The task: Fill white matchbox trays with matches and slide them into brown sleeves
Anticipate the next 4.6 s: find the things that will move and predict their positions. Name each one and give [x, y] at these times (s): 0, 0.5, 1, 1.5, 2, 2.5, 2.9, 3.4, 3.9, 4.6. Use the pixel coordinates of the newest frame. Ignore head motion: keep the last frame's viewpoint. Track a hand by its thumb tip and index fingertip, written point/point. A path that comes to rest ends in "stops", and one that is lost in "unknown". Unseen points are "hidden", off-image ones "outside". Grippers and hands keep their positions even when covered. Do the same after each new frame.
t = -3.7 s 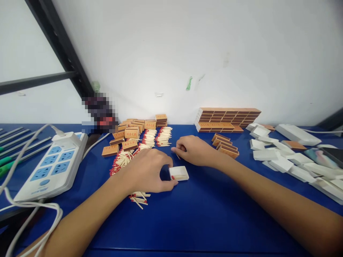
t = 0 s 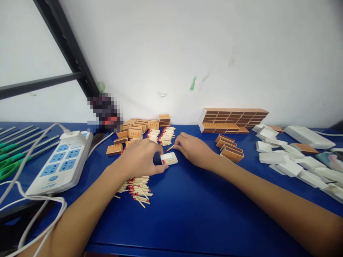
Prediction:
right hand: [175, 146]/[177, 148] [179, 148]/[180, 150] [182, 148]/[182, 148] [183, 146]/[184, 149] [179, 147]/[181, 151] [171, 144]/[170, 146] [170, 146]/[169, 148] [173, 146]/[174, 148] [178, 145]/[179, 148] [173, 147]/[176, 149]

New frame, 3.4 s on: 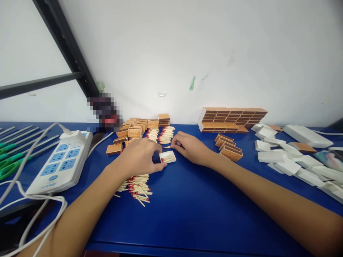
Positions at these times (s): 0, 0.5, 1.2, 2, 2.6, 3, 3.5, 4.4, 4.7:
right hand: [172, 146]/[173, 147] [177, 144]/[179, 147] [173, 146]/[175, 148] [170, 146]/[168, 146] [177, 145]/[178, 147] [184, 146]/[186, 149] [178, 150]/[181, 153] [172, 153]/[173, 154] [169, 145]/[165, 143]

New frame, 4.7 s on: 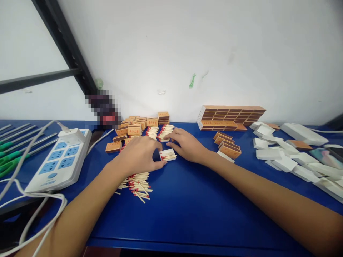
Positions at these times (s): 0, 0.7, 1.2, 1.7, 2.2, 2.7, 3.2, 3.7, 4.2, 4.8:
right hand: [169, 143]/[165, 141] [176, 144]/[178, 147] [177, 147]/[178, 148] [175, 150]/[178, 152] [173, 145]/[175, 147] [176, 149]/[178, 151] [177, 147]/[178, 149] [175, 151]/[176, 154] [176, 146]/[178, 148] [175, 145]/[178, 146]

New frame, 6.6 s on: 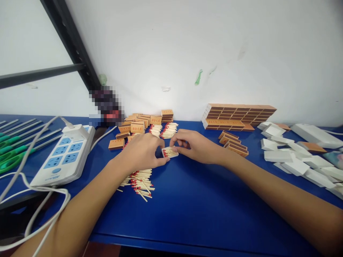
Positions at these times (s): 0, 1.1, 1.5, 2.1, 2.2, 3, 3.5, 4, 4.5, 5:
bunch of red-tipped matches: hidden [167, 140] [178, 144] [183, 145] [184, 144] [175, 152] [173, 154] hidden hidden hidden
right hand: [174, 148]/[173, 148] [170, 140]/[172, 141] [184, 144]/[185, 146] [190, 142]/[191, 144] [190, 142]/[192, 144] [180, 153]/[183, 155] [179, 153]/[179, 155] [184, 148]/[185, 150] [184, 150]/[185, 151] [185, 146]/[188, 149]

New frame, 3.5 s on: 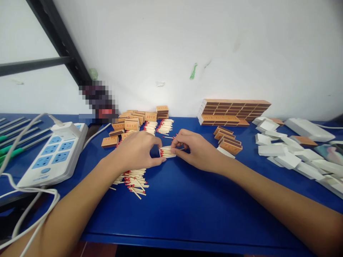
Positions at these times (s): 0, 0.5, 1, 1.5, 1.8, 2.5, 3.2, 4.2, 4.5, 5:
right hand: [174, 150]/[174, 152] [179, 144]/[180, 146] [179, 147]/[180, 148] [180, 143]/[183, 146] [176, 148]/[177, 151] [175, 150]/[175, 153] [181, 141]/[183, 144] [173, 148]/[174, 151] [174, 151]/[178, 154] [176, 151]/[179, 155]

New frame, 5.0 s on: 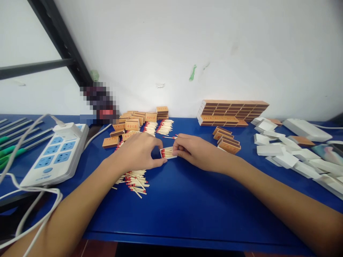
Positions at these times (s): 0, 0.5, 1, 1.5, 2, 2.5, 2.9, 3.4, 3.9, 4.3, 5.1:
few red-tipped matches: hidden hidden hidden [178, 139] [177, 141] [177, 141] [177, 143] [178, 144] [170, 150] [169, 152] hidden
right hand: [175, 151]/[178, 155] [175, 149]/[175, 152] [177, 141]/[176, 143] [183, 139]/[185, 141] [182, 141]/[183, 143] [182, 141]/[183, 142] [183, 140]/[184, 143] [183, 143]/[186, 146] [176, 147]/[178, 151] [175, 151]/[177, 153] [182, 140]/[184, 143]

